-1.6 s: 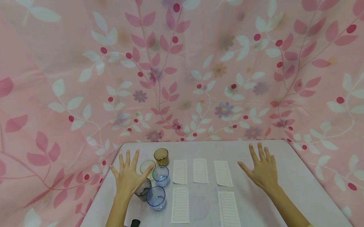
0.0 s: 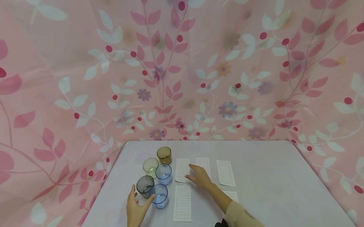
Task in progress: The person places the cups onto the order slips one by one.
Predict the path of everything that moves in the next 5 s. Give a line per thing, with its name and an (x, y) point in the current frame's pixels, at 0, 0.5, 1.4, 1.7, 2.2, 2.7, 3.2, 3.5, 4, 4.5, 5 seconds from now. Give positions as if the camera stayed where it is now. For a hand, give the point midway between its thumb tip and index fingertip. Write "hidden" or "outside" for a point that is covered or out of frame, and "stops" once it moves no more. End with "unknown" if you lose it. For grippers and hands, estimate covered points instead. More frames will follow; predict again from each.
blue transparent cup: (159, 196) (159, 196) (159, 196) (159, 195) (159, 195) (159, 196) (159, 196) (159, 195) (158, 194) (158, 186) (160, 177)
left hand: (141, 192) (144, 194) (156, 200) (156, 199) (157, 199) (157, 200) (157, 200) (157, 199) (155, 197) (155, 189) (157, 179)
right hand: (186, 172) (181, 178) (181, 183) (181, 183) (182, 180) stops

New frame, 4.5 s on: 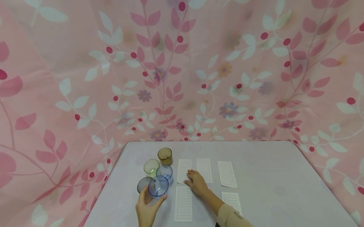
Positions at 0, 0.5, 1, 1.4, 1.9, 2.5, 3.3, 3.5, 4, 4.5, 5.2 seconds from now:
blue transparent cup: (159, 188) (161, 178) (163, 169) (168, 165) (171, 164) (175, 159) (180, 159) (181, 160) stops
left hand: (156, 191) (158, 181) (161, 171) (165, 167) (168, 165) (172, 159) (178, 159) (179, 160) (181, 160) stops

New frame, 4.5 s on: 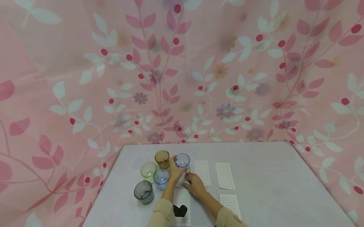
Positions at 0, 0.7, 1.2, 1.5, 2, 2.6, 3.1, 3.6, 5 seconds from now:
left hand: (180, 163) (180, 162) (179, 162) (179, 161) (174, 158) (163, 165) (150, 175) (140, 181) (139, 193)
right hand: (182, 182) (182, 182) (182, 182) (182, 181) (183, 181) (183, 182) (183, 183) (190, 180) (203, 183)

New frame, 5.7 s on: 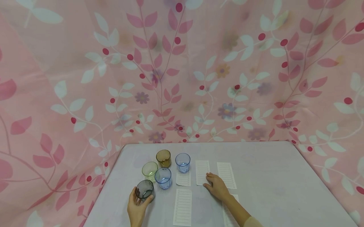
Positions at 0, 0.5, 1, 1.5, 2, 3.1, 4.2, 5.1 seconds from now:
dark grey transparent cup: (145, 190) (143, 190) (140, 185) (141, 177) (145, 172) (158, 162) (173, 156) (183, 152)
left hand: (141, 192) (139, 191) (136, 186) (135, 178) (140, 173) (152, 163) (168, 157) (179, 152)

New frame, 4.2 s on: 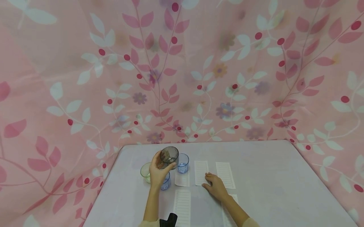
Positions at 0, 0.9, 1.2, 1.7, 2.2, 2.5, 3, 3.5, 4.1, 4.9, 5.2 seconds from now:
dark grey transparent cup: (169, 157) (180, 153) (183, 152) (189, 153) (194, 154) (197, 154) (199, 157) (201, 161) (201, 164) stops
left hand: (166, 158) (177, 152) (180, 152) (186, 152) (191, 153) (194, 154) (196, 157) (198, 161) (198, 164) stops

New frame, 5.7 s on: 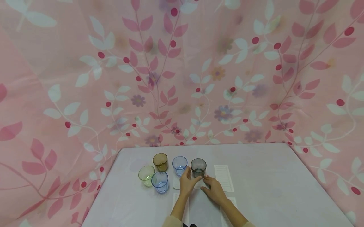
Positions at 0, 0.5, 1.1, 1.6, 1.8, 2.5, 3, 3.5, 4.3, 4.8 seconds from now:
left hand: (193, 173) (186, 179) (156, 185) (127, 194) (125, 197) (140, 200) (144, 196) (147, 194) (152, 192) (153, 189)
right hand: (202, 185) (201, 185) (212, 181) (228, 182) (228, 184) (228, 186) stops

